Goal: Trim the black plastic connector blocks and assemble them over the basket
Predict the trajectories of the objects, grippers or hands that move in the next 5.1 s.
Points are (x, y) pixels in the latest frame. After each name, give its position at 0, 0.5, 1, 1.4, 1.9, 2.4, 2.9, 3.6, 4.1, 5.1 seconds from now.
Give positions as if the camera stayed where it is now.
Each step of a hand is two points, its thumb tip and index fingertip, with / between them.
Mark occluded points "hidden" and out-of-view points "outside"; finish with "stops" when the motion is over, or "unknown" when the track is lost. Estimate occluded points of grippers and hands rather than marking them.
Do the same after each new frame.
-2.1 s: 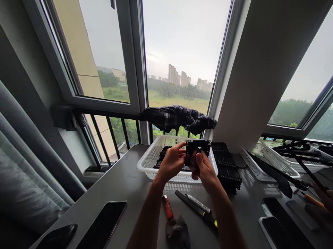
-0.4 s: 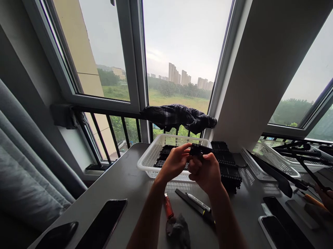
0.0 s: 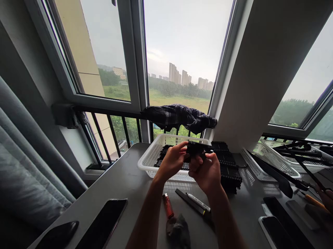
black plastic connector block: (199, 149) (200, 149) (185, 138) (193, 139) (197, 143) (202, 147) (208, 156) (205, 153) (196, 149) (205, 152)
green lighter: (201, 162) (199, 161) (206, 156) (217, 155) (223, 154) (196, 164) (194, 165) (197, 165) (202, 162) (197, 161)
left hand: (190, 154)/(195, 146) (191, 155)/(198, 148) (182, 143)/(174, 137) (186, 143)/(178, 137) (189, 147)/(185, 141) (190, 148)/(188, 144) (192, 153)/(193, 152) (189, 152)/(192, 149) (184, 148)/(183, 146) (193, 151)/(194, 149)
right hand: (205, 154)/(204, 163) (203, 152)/(200, 163) (192, 154)/(202, 158) (204, 149)/(210, 153) (213, 147)/(218, 153) (199, 153)/(194, 165) (197, 157)/(194, 168) (200, 157)/(199, 165) (206, 155)/(205, 163) (200, 154)/(197, 163)

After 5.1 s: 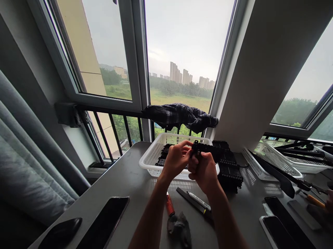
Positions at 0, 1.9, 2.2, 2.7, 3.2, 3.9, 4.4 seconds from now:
black plastic connector block: (207, 151) (200, 149) (203, 148) (203, 149) (201, 149) (192, 139) (198, 155)
green lighter: (198, 160) (215, 158) (200, 161) (203, 161) (206, 161) (220, 157) (220, 151)
left hand: (194, 150)/(196, 148) (192, 151)/(189, 150) (193, 153)/(194, 153) (193, 155)/(195, 155) (192, 153)/(193, 153) (188, 144)/(183, 142) (194, 148)/(188, 142)
right hand: (201, 153)/(199, 162) (216, 152)/(212, 159) (202, 153)/(200, 164) (206, 154)/(205, 163) (211, 153)/(208, 161) (216, 147)/(218, 155) (210, 150)/(216, 157)

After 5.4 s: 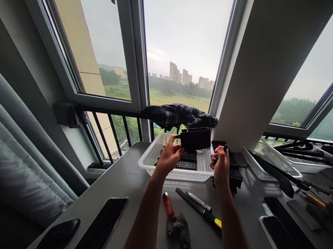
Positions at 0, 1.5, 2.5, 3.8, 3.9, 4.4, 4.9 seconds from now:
black plastic connector block: (196, 139) (207, 149) (196, 143) (194, 140) (196, 142) (198, 148) (196, 150)
green lighter: (220, 154) (198, 164) (206, 161) (221, 153) (223, 152) (221, 153) (219, 154)
left hand: (188, 148)/(182, 137) (192, 155)/(195, 142) (184, 149)/(181, 137) (182, 148)/(177, 136) (183, 148)/(180, 137) (190, 147)/(184, 142) (190, 147)/(184, 140)
right hand: (220, 147)/(216, 153) (199, 156)/(199, 165) (208, 152)/(208, 162) (208, 151)/(214, 156) (208, 149)/(214, 150) (209, 147)/(211, 151) (204, 149)/(209, 151)

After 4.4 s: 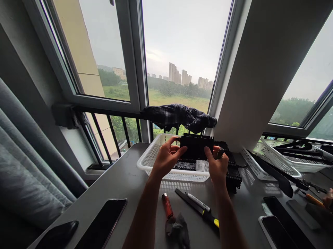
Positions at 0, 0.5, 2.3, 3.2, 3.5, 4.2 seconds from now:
black plastic connector block: (197, 148) (195, 150) (194, 141) (209, 153) (213, 177) (188, 193)
green lighter: (220, 154) (218, 154) (222, 150) (193, 222) (194, 224) (201, 234)
left hand: (189, 148)/(183, 142) (188, 147)/(182, 141) (187, 150)/(182, 142) (189, 157)/(190, 158) (194, 174)/(196, 183) (173, 191)/(172, 181)
right hand: (207, 147)/(209, 152) (203, 149)/(208, 151) (219, 147)/(219, 147) (195, 218)/(193, 219) (199, 221)/(196, 221) (202, 190)/(202, 190)

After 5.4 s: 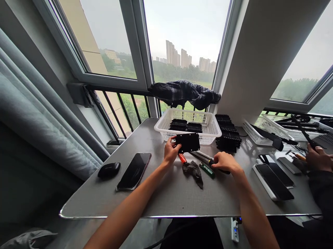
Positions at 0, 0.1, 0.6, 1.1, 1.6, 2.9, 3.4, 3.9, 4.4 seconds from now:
black plastic connector block: (187, 142) (183, 141) (166, 132) (190, 144) (193, 148) (190, 147) stops
flat file with yellow and black handle: (209, 162) (206, 157) (203, 142) (208, 135) (197, 148) (199, 145) (202, 145) stops
left hand: (181, 144)/(177, 137) (176, 143)/(172, 136) (161, 139)/(154, 135) (183, 145)/(180, 139) (187, 148)/(184, 142) (185, 147)/(183, 141) stops
right hand: (213, 166)/(216, 165) (212, 163)/(214, 165) (209, 154)/(211, 158) (213, 146)/(210, 149) (204, 152)/(208, 160) (206, 150)/(206, 156) (208, 149)/(207, 155) stops

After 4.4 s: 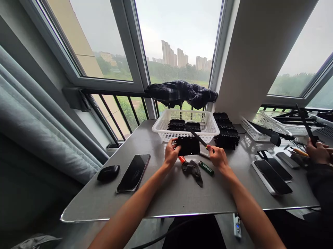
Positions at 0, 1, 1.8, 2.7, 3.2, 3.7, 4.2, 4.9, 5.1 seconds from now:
flat file with yellow and black handle: (201, 142) (198, 144) (195, 147) (204, 143) (205, 143) (200, 143) (201, 142) (200, 143) (192, 149)
right hand: (208, 146)/(207, 152) (205, 148)/(204, 155) (203, 150)/(204, 157) (208, 145)/(206, 152) (208, 145)/(206, 153) (206, 147)/(205, 154) (207, 146)/(206, 154) (205, 147)/(204, 154) (200, 152)/(200, 158)

